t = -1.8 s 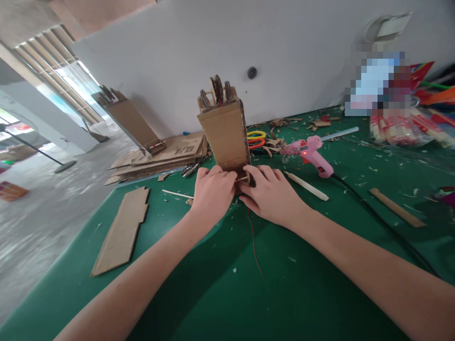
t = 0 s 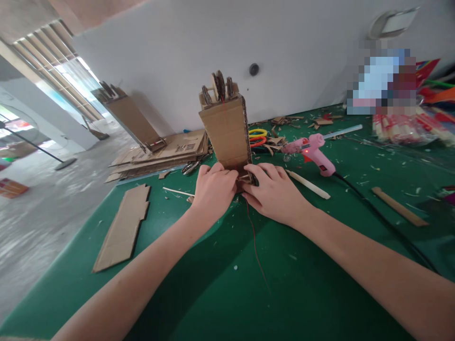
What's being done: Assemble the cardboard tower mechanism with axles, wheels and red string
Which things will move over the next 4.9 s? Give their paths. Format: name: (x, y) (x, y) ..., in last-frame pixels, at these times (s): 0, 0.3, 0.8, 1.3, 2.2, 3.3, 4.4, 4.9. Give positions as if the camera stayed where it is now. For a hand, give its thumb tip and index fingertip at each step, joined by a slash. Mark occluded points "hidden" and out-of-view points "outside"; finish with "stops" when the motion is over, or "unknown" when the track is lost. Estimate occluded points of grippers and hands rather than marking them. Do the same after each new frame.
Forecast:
left hand: (231, 182)/(234, 186) (232, 182)/(234, 186) (232, 181)/(233, 186) (233, 181)/(231, 187) (230, 180)/(231, 175) (220, 160)/(215, 170) (178, 135)/(188, 131) (229, 177)/(232, 174)
right hand: (248, 193)/(244, 186) (248, 194)/(244, 187) (247, 193)/(244, 186) (246, 195)/(242, 188) (245, 195)/(241, 185) (245, 196)/(242, 188) (261, 170)/(256, 170) (260, 172)/(255, 171)

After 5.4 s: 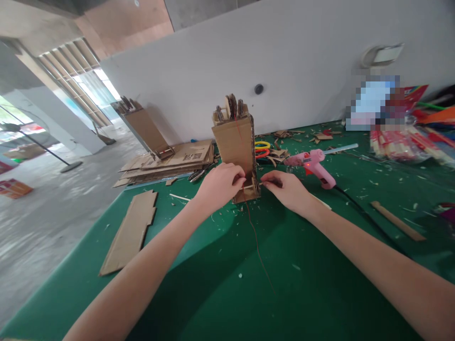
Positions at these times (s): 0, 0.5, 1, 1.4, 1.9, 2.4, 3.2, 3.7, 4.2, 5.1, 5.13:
thin red string: (256, 234) (255, 233) (253, 230) (253, 230) (252, 230) (252, 229) (254, 234) (257, 239) (261, 221) (262, 228) (262, 228)
left hand: (244, 180)/(242, 182) (241, 176)/(243, 179) (243, 177)/(243, 180) (243, 177)/(242, 181) (244, 178)/(243, 182) (244, 178)/(244, 183) (240, 211)/(247, 212) (249, 220)/(251, 222) (272, 266)/(275, 247) unknown

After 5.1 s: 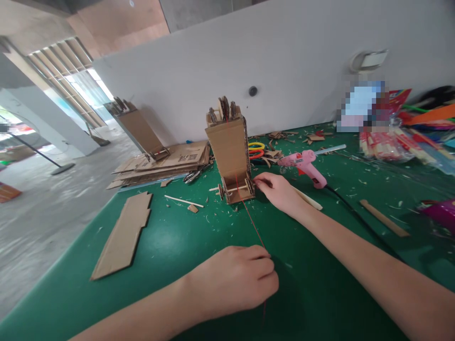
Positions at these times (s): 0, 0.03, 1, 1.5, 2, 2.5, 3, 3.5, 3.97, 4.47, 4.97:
thin red string: (255, 228) (255, 228) (266, 254) (266, 254) (249, 220) (248, 216) (248, 216) (249, 216) (248, 216) (251, 221) (253, 237)
right hand: (257, 182)/(252, 183) (257, 182)/(252, 183) (257, 183)/(252, 182) (256, 183)/(252, 182) (256, 183)/(252, 182) (255, 181)/(255, 187) (255, 180)/(258, 190) (254, 179)/(260, 189) (255, 180)/(258, 189) (257, 182)/(255, 186) (256, 182)/(254, 186)

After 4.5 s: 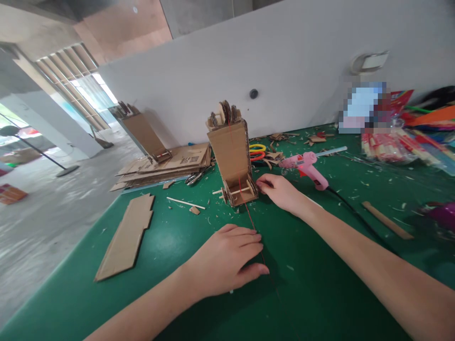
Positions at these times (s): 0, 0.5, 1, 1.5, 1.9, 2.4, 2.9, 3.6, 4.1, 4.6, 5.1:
thin red string: (252, 223) (255, 238) (256, 236) (260, 240) stops
left hand: (269, 272)/(268, 255) (240, 204)/(229, 193) (271, 294)/(270, 299) (188, 183)/(187, 176) (221, 146)/(219, 140) (221, 151)/(221, 153) stops
right hand: (258, 183)/(256, 188) (257, 184)/(255, 188) (258, 184)/(255, 187) (261, 179)/(256, 180) (265, 176)/(262, 175) (264, 178)/(262, 184) (264, 180)/(261, 181) (260, 176)/(268, 187) (263, 180)/(262, 185) stops

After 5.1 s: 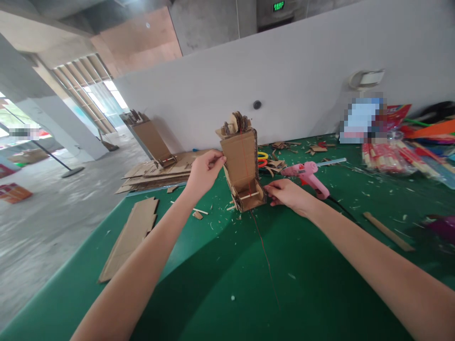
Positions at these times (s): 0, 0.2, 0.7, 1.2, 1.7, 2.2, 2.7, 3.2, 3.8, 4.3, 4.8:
left hand: (225, 159)/(226, 161) (225, 159)/(225, 162) (225, 159)/(226, 162) (226, 159)/(226, 162) (226, 159)/(226, 162) (226, 159)/(226, 162) (212, 141)/(206, 133) (238, 125)/(237, 113) (237, 126)/(238, 113) (238, 120)/(238, 113) (238, 123)/(239, 113)

